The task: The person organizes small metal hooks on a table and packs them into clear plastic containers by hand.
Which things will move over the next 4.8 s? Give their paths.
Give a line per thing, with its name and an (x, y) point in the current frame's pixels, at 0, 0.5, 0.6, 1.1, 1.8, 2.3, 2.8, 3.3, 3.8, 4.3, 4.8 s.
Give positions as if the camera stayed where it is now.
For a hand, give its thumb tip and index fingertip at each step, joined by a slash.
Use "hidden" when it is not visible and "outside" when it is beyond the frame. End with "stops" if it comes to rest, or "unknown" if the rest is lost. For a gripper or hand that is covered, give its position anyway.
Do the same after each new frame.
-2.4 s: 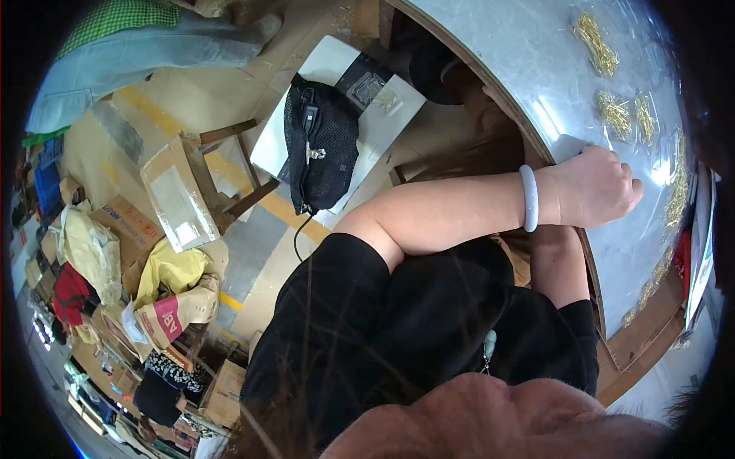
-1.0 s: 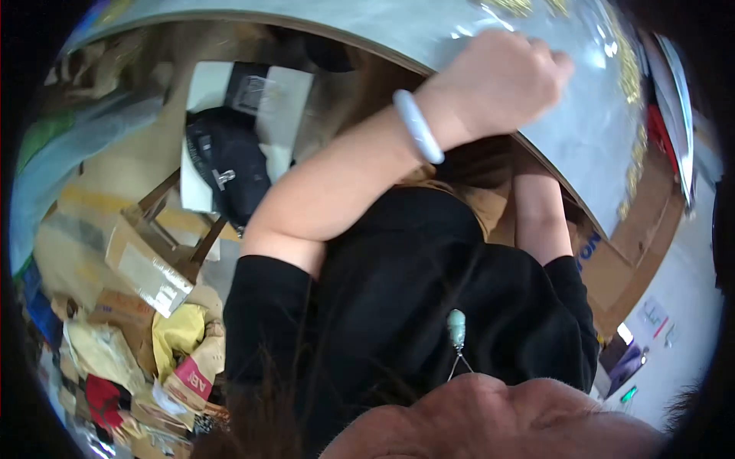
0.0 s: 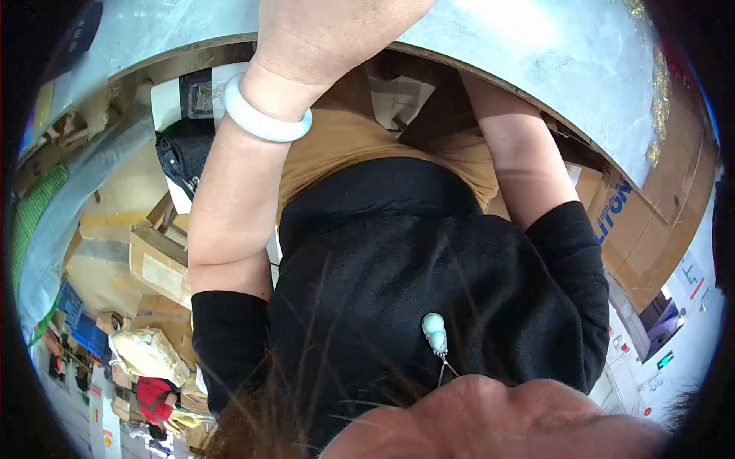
small teal spray bottle: hidden hidden hidden (482, 145) (475, 127) (468, 82) hidden hidden hidden hidden hidden
left hand: outside outside outside (543, 90)/(542, 58) (568, 123)/(565, 115) (559, 96)/outside unknown
right hand: (467, 3)/outside (459, 3)/outside (452, 8)/(463, 1) (463, 181)/(462, 130) (461, 170)/(466, 108) (451, 145)/(470, 65) unknown

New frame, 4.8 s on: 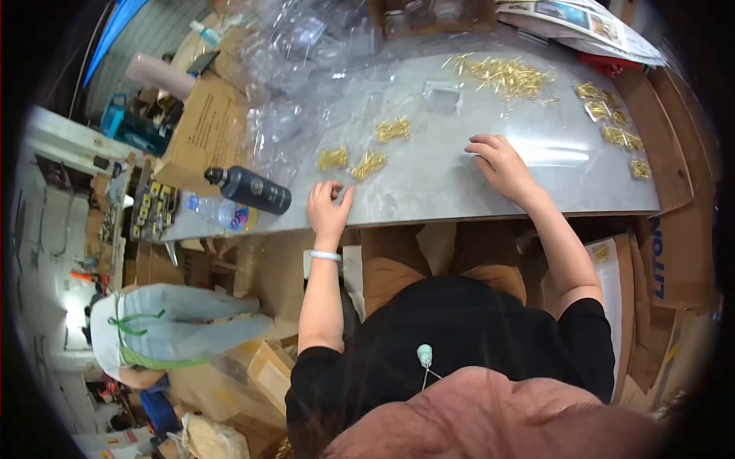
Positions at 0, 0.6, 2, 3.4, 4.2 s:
clear plastic container: (442, 98) (442, 98) (449, 119) (432, 159) (459, 159)
clear plastic container: hidden hidden (460, 112) (537, 143) (557, 136)
left hand: (350, 191)/(339, 191) (387, 187)/(383, 185) (445, 100)/(426, 95) (438, 176)/(437, 169) (466, 164)/(463, 161)
right hand: (480, 158)/(471, 148) (500, 138)/(499, 127) (464, 107)/(460, 105) (555, 141)/(555, 138) (488, 166)/(495, 153)

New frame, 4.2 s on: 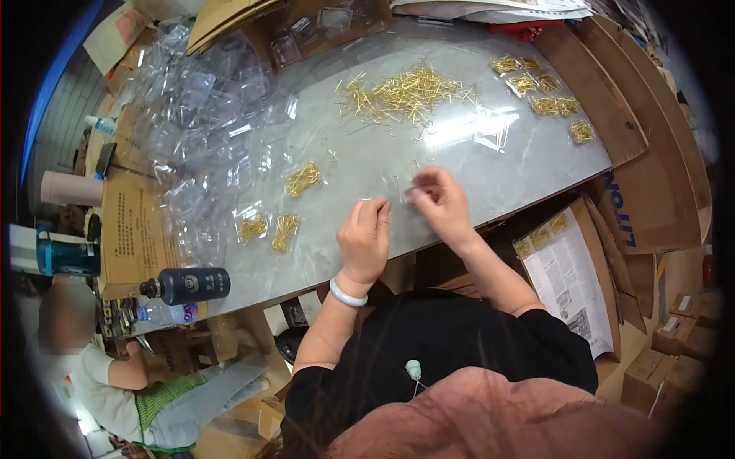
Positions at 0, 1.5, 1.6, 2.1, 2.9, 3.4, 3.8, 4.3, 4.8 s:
clear plastic container: (379, 195) (351, 216) stops
large tangle of gold hooks: (404, 93) (375, 53) (376, 69) (372, 41) (363, 38) (350, 37) (355, 41) (330, 42) (362, 72)
small bunch of gold hooks: hidden hidden hidden hidden (368, 128) (368, 128) (353, 145) (362, 148) (362, 148)
left hand: (385, 206)/(381, 204) (345, 82)/(339, 66) (343, 91)/(340, 71) (336, 61)/(330, 52) (328, 38)/(335, 41) outside (336, 0)/outside outside (315, 59)/(318, 57)
right hand: (412, 193)/(416, 175) (399, 46)/(395, 24) (396, 61)/(393, 41) (398, 36)/(398, 21) (408, 18)/(398, 23) (410, 85)/(419, 75) (365, 156)/(358, 128) (394, 39)/(391, 36) (393, 44)/(392, 34)

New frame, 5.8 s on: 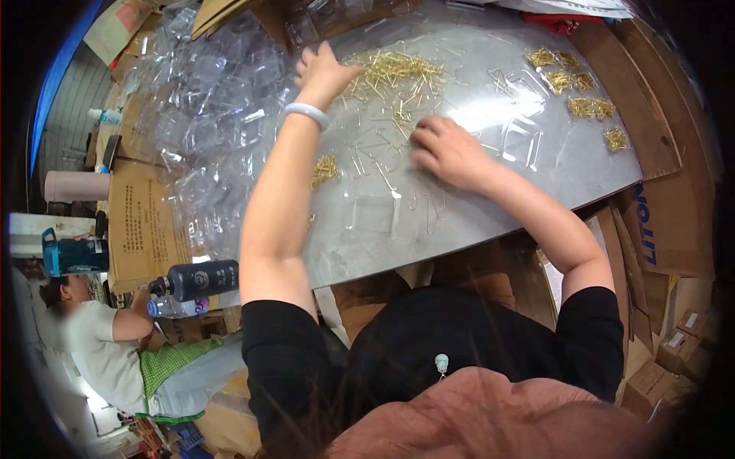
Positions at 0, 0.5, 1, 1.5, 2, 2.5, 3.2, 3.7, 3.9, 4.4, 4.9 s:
small bunch of gold hooks: (393, 149) (393, 157) (393, 164) (394, 164) (412, 168) (429, 185) (433, 178) (440, 192) (439, 189) (438, 190) (446, 186)
left hand: (351, 69)/(320, 47) (300, 402)/outside outside (390, 248)/(376, 219) (392, 186)/(378, 165) (432, 211)/(421, 160) (449, 204)/(416, 152) (417, 203)/(435, 174) (415, 203)/(434, 174) (449, 201)/(438, 165) (440, 201)/(436, 168)
right hand: (417, 157)/(417, 133) (414, 129)/(397, 119) (428, 178)/(429, 149) (426, 169)/(432, 151) (417, 95)/(412, 85) (432, 184)/(436, 151) (439, 155)/(430, 132) (457, 120)/(453, 111) (450, 130)/(440, 120) (447, 131)/(441, 119) (436, 141)/(430, 134)

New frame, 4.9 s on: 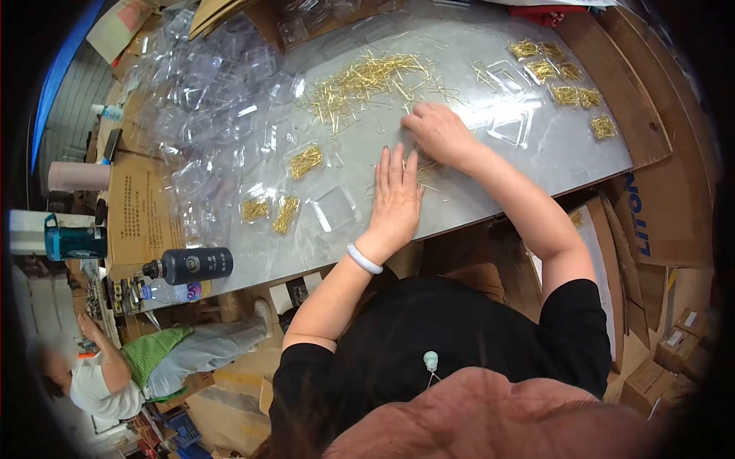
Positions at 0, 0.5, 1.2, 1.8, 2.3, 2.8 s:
small bunch of gold hooks: (425, 172) (426, 174) (426, 178) (404, 181) (409, 175) (431, 182)
left hand: (419, 186)/(413, 154) (418, 186)/(418, 158) (415, 187)/(418, 160) (379, 208)/(387, 152) (403, 209)/(395, 154) (419, 208)/(423, 167)
right hand: (415, 129)/(410, 123) (426, 110)/(429, 105) (421, 115)/(417, 111) (448, 188)/(436, 156) (436, 157)/(421, 140) (450, 191)/(444, 161)

